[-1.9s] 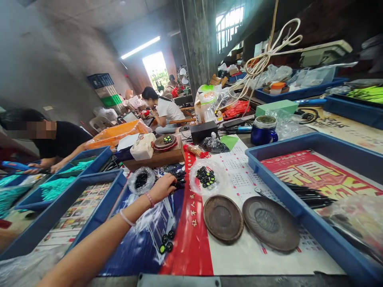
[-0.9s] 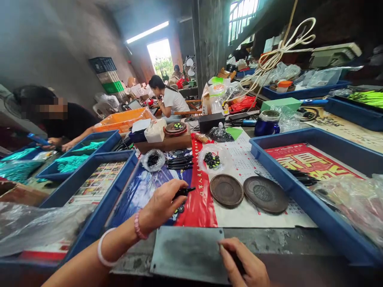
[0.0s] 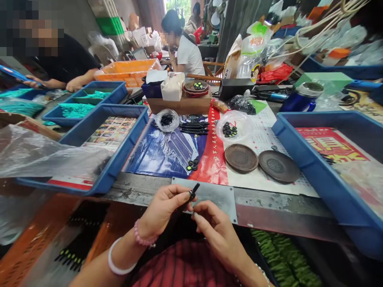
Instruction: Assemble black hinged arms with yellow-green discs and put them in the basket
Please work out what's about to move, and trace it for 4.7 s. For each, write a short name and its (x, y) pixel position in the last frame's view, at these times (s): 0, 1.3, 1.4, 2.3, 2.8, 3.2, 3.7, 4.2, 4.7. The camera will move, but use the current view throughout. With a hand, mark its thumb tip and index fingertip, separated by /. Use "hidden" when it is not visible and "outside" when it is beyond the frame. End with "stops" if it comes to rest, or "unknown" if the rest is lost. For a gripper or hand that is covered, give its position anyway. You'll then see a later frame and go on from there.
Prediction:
black hinged arm: (188, 199) (168, 208) (166, 204) (192, 196) (200, 196) (202, 197) (206, 207) stops
black and yellow-green disc: (194, 167) hidden hidden (205, 194) (213, 195) (207, 197) hidden hidden hidden
left hand: (192, 193)/(194, 194) (169, 207)/(173, 204) (168, 204)/(171, 201) (196, 197)/(197, 190) (204, 195)/(203, 190) (200, 201)/(199, 191) (202, 216)/(206, 204) (200, 216)/(207, 202) (204, 217)/(209, 204)
right hand: (195, 214)/(191, 215) (196, 168)/(194, 170) (195, 166)/(194, 169) (208, 197)/(203, 188) (212, 199)/(210, 189) (206, 200)/(205, 190) (212, 206)/(206, 212) (210, 211)/(206, 214) (206, 211)/(202, 214)

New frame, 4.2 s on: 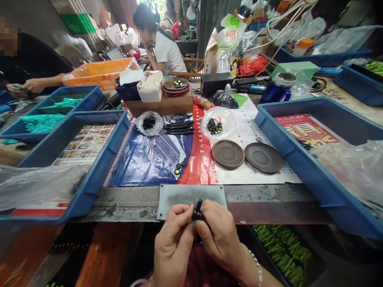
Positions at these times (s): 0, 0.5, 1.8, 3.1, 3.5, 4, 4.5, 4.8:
black hinged arm: (196, 217) (197, 218) (191, 215) (189, 227) (189, 226) (187, 222) (171, 221) (175, 216)
left hand: (191, 227)/(196, 211) (194, 227)/(198, 213) (184, 228)/(186, 221) (184, 235)/(187, 229) (183, 235)/(187, 229) (182, 233)/(185, 227) (168, 214)/(167, 207) (180, 223)/(181, 210)
right hand: (198, 222)/(196, 224) (194, 224)/(193, 224) (186, 217)/(191, 222) (186, 230)/(191, 236) (184, 230)/(189, 236) (184, 221)/(189, 238) (173, 242)/(183, 252) (177, 239)/(186, 250)

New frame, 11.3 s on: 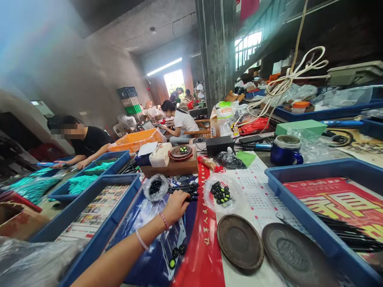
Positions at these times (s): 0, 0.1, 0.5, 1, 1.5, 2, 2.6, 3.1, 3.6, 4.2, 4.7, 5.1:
black hinged arm: (190, 199) (190, 199) (193, 203) (174, 269) outside outside outside outside outside outside outside outside
left hand: (188, 203)/(190, 198) (189, 202)/(188, 198) (193, 206)/(192, 202) (180, 274)/(185, 266) outside outside outside outside outside outside outside outside

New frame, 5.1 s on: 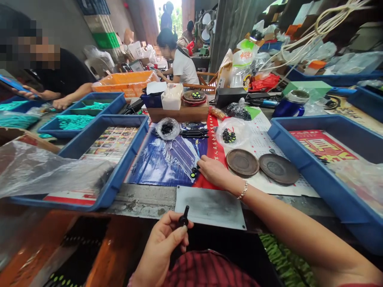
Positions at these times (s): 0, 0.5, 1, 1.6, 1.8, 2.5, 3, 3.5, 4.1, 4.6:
black hinged arm: (183, 225) (184, 209) (192, 206) (203, 208) (204, 210) (208, 210) (212, 213) (214, 220) (208, 215) (210, 214)
black and yellow-green disc: (199, 167) (200, 179) (203, 200) (209, 207) (212, 208) (221, 213) (218, 213) hidden hidden hidden
left hand: (187, 225)/(186, 222) (189, 210)/(188, 205) (199, 208)/(195, 202) (211, 211)/(206, 206) (212, 212)/(207, 208) (210, 211)/(210, 205) (208, 219)/(211, 208) (210, 230)/(217, 222) (205, 224)/(209, 214) (207, 223)/(211, 212)
right hand: (201, 168)/(201, 169) (202, 186)/(202, 188) (207, 203)/(203, 209) (215, 207)/(208, 209) (213, 210)/(210, 210) (215, 216)/(218, 214) (210, 215)/(213, 215) (215, 219)/(215, 232) (209, 216)/(210, 222) (213, 216)/(211, 221)

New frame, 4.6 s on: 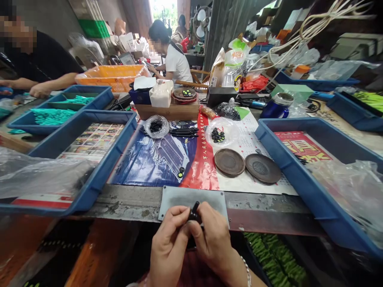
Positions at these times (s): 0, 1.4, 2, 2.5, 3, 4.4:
black hinged arm: (193, 216) (190, 225) (184, 220) (191, 222) (188, 218) (188, 218)
left hand: (190, 226)/(194, 214) (189, 229)/(193, 219) (179, 228)/(180, 220) (186, 231)/(189, 225) (183, 229)/(185, 222) (183, 229)/(186, 224)
right hand: (195, 219)/(194, 223) (208, 202)/(213, 199) (198, 207)/(207, 193) (186, 220)/(193, 230) (184, 221)/(186, 235) (184, 218)/(187, 234)

